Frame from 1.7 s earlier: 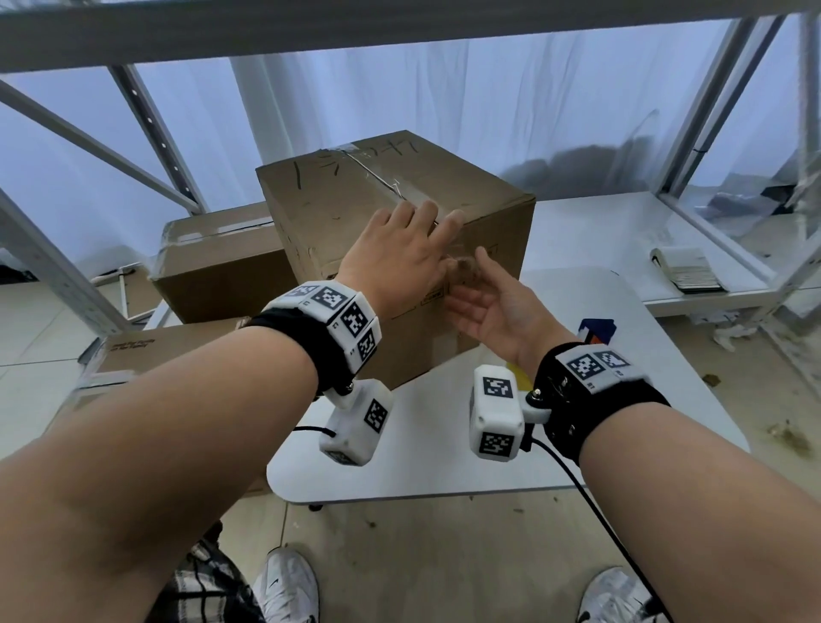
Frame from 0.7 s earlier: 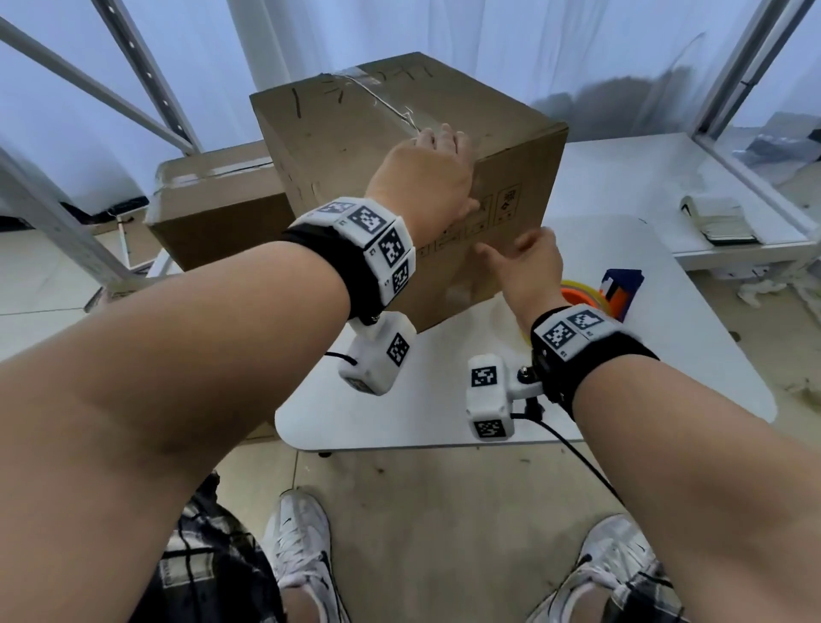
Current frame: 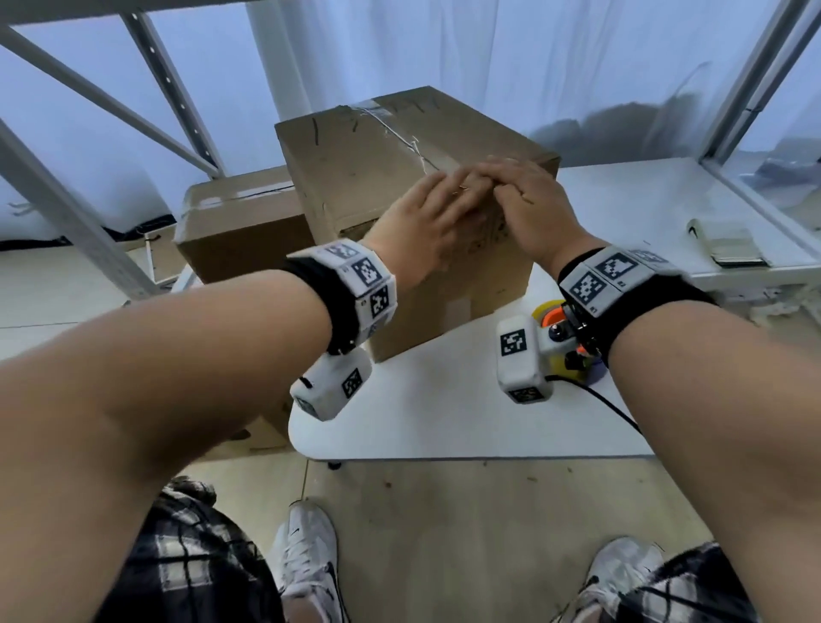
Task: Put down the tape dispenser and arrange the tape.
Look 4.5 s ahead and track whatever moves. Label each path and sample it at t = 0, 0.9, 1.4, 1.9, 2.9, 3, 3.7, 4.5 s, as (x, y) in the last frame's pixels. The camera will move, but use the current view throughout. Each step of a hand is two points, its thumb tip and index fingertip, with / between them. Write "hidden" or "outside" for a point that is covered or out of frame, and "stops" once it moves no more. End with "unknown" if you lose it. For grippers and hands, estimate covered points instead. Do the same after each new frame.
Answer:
large cardboard box marked 4551: (418, 216) (410, 211) (378, 238) (375, 234) (366, 237) (367, 236) (414, 242) (403, 236)
left hand: (454, 268)/(481, 206) (416, 173)/(422, 156) (412, 182)/(420, 163) (419, 177)/(430, 177) (333, 174)/(320, 155) (331, 175)/(321, 157) (343, 174)/(328, 158) (256, 206)/(277, 204)
right hand: (500, 188)/(473, 170) (440, 191)/(436, 183) (412, 206)/(444, 175) (451, 188)/(445, 166) (424, 184)/(434, 179) (359, 236)/(407, 212) (438, 185)/(444, 166) (254, 279)/(308, 213)

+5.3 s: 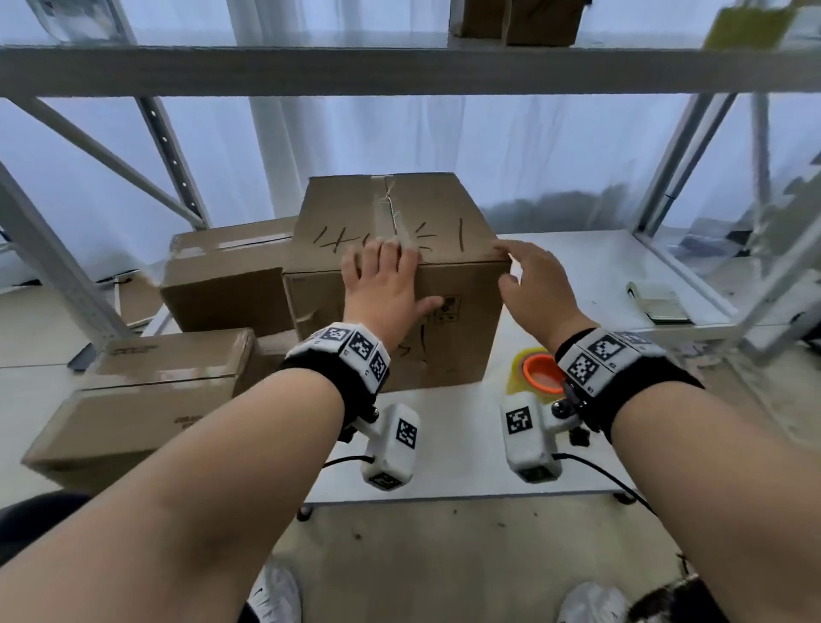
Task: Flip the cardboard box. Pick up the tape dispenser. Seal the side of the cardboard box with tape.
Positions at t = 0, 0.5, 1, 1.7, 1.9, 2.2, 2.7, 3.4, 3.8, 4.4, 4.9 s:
orange and blue tape dispenser with yellowish tape roll: (540, 372) (550, 372) (566, 346) (373, 319) (314, 315) (317, 311) (322, 319) (206, 302) (290, 288) (288, 263) (296, 253)
left hand: (442, 294)/(413, 241) (461, 312)/(439, 255) (457, 306)/(443, 252) (343, 178)/(389, 243) (352, 228)/(371, 252) (359, 259)/(368, 258) (351, 303)/(353, 296) (317, 248)/(318, 258) (246, 258)/(244, 270) (264, 246)/(256, 269) (278, 250)/(266, 270)
right hand: (509, 275)/(495, 242) (570, 360)/(618, 350) (566, 357)/(596, 344) (448, 295)/(451, 230) (433, 292)/(430, 223) (439, 299)/(429, 238) (408, 325)/(404, 264) (360, 297)/(376, 216) (407, 275)/(392, 202) (390, 250)/(370, 207) (386, 256)/(369, 213)

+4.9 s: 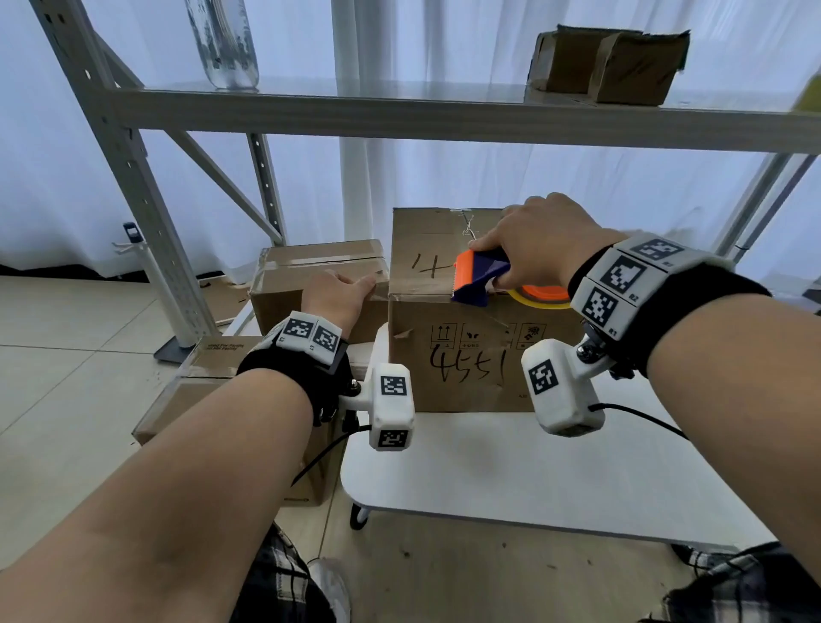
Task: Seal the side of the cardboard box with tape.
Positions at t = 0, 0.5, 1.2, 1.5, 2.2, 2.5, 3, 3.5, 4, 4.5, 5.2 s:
left hand: (375, 270)/(361, 286) (374, 291)/(365, 309) (397, 320)/(390, 349) (366, 286)/(382, 287) (384, 294)/(398, 309) (389, 309)/(413, 280) (407, 310)/(414, 280) (426, 317)/(415, 284) (420, 303)/(422, 275) (437, 299)/(440, 265) (432, 288)/(441, 261)

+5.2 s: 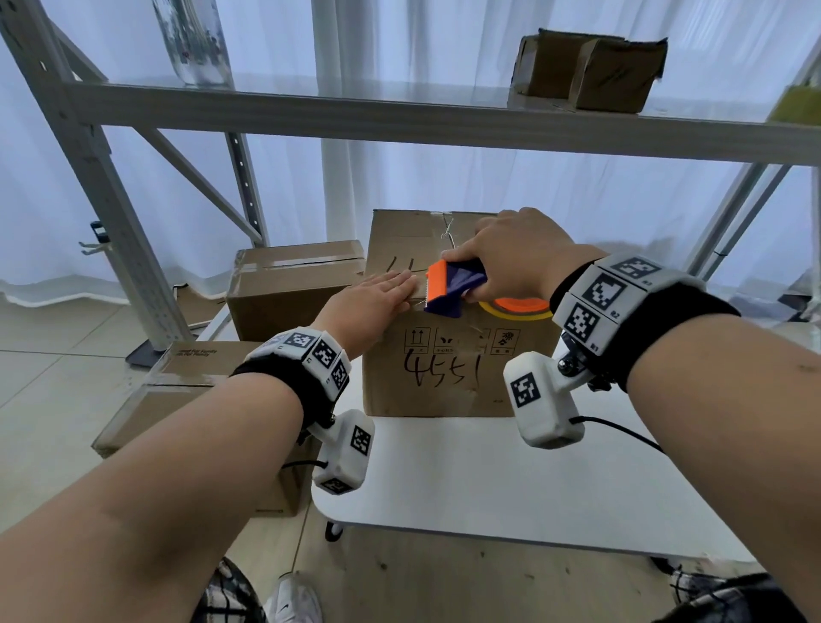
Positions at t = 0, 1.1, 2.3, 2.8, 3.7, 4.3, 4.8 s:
orange and blue tape dispenser with yellowish tape roll: (475, 288) (517, 289) (505, 290) (486, 286) (540, 294) (545, 281) (578, 286)
left hand: (406, 296)/(416, 268) (415, 316)/(394, 271) (436, 310)/(445, 265) (421, 305)/(432, 261) (480, 324)/(478, 264) (470, 324)/(468, 264) (475, 327)/(469, 266)
right hand: (456, 289)/(435, 250) (502, 295)/(481, 252) (492, 294)/(480, 260) (473, 292)/(465, 254) (527, 299)/(504, 246) (532, 284)/(506, 232) (567, 291)/(541, 238)

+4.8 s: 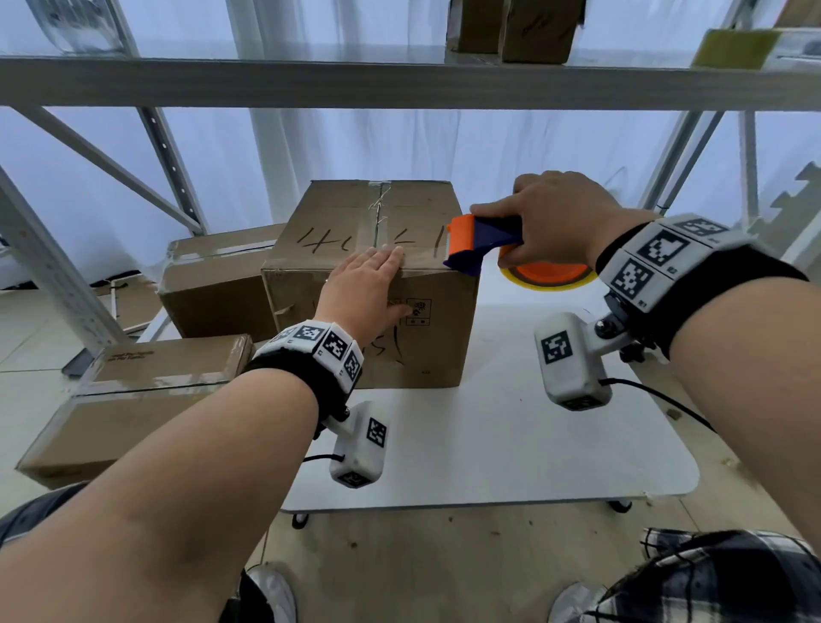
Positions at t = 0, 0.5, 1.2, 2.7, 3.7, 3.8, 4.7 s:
orange and blue tape dispenser with yellowish tape roll: (508, 248) (501, 254) (529, 256) (542, 258) (575, 271) (591, 280) (568, 310)
left hand: (413, 300)/(402, 237) (428, 306)/(415, 241) (444, 311)/(431, 240) (440, 305)/(434, 246) (459, 309)/(456, 246) (460, 308)/(456, 246) (465, 297)/(472, 255)
right hand: (498, 254)/(469, 201) (496, 257)/(464, 209) (518, 263)/(489, 210) (533, 260)/(504, 211) (569, 281)/(549, 225) (580, 288)/(559, 234) (567, 323)/(564, 269)

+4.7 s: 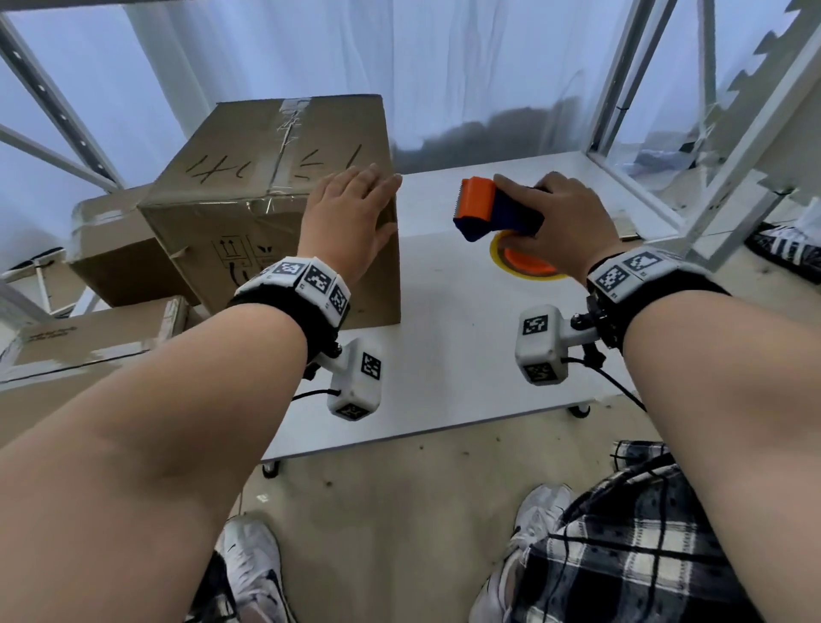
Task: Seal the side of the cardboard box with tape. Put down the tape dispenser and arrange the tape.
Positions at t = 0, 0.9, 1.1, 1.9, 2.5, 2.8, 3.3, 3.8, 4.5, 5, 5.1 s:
orange and blue tape dispenser with yellowish tape roll: (509, 224) (506, 252) (468, 252) (457, 320) stops
left hand: (391, 221)/(394, 171) (387, 223)/(390, 176) (387, 226)/(389, 178) (377, 225)/(376, 168) (170, 181)/(187, 211) (178, 199)/(182, 191) (199, 184)/(182, 196) (204, 210)/(209, 183) (272, 212)/(267, 171) (299, 209)/(296, 166) (299, 220)/(294, 167)
right hand: (506, 237)/(498, 176) (503, 260)/(501, 232) (465, 238)/(486, 217) (388, 223)/(409, 157) (184, 178)/(239, 216) (186, 194)/(248, 208) (197, 217)/(227, 198) (227, 236)/(213, 181) (299, 167)/(291, 150) (337, 154)/(333, 137) (347, 152)/(345, 134)

